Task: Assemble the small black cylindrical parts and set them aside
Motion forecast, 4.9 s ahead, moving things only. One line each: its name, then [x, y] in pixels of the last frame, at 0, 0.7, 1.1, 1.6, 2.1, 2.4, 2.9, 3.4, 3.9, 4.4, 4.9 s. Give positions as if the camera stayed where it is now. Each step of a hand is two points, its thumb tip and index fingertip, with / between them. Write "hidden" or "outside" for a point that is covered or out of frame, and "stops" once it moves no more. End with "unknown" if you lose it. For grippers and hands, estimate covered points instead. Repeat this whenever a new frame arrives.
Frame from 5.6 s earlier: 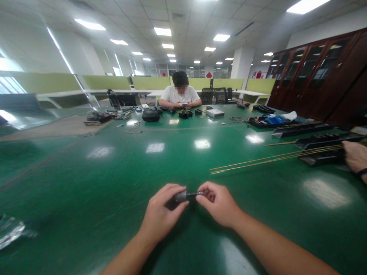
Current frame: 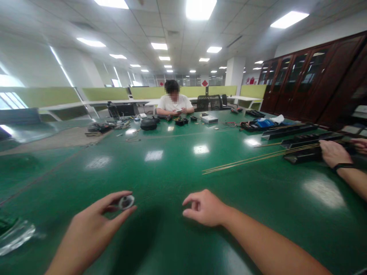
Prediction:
black and silver cylindrical part: hidden [177, 189] [177, 193] [181, 195] [182, 196] [182, 196] [182, 197] [183, 197] [182, 197] [182, 195] [180, 194]
right hand: [184, 214]/[183, 208] [187, 208]/[189, 203] [188, 205]/[187, 195] [189, 207]/[186, 193] [191, 203]/[187, 190] [191, 201]/[187, 195] [191, 201]/[188, 197] [191, 200]/[189, 197] [190, 199]/[190, 198] [190, 197]/[190, 196] [191, 196]/[190, 194]

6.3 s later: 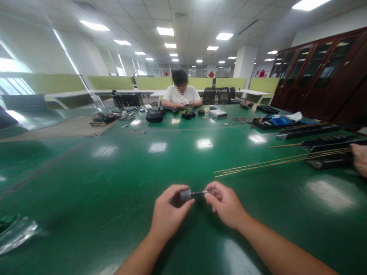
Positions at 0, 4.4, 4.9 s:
right hand: [206, 195]/[205, 194] [196, 223]/[196, 215] [196, 225]/[196, 216]

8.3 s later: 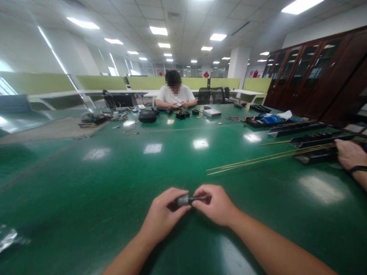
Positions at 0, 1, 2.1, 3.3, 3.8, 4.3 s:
black and silver cylindrical part: [185, 200] [183, 197] [180, 193] hidden hidden hidden
left hand: [188, 205]/[189, 196] [186, 202]/[185, 190] [184, 198]/[181, 188] unknown
right hand: [195, 204]/[194, 201] [196, 199]/[196, 197] [198, 193]/[199, 192] [198, 188]/[201, 203] [197, 191]/[200, 204] [192, 200]/[192, 208]

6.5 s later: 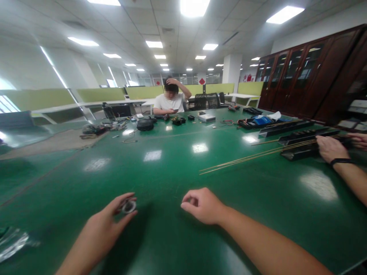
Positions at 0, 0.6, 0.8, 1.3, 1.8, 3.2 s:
right hand: [183, 206]/[184, 205] [192, 201]/[189, 191] [192, 201]/[189, 191] [192, 202]/[188, 193] [189, 201]/[186, 197] [190, 198]/[189, 196]

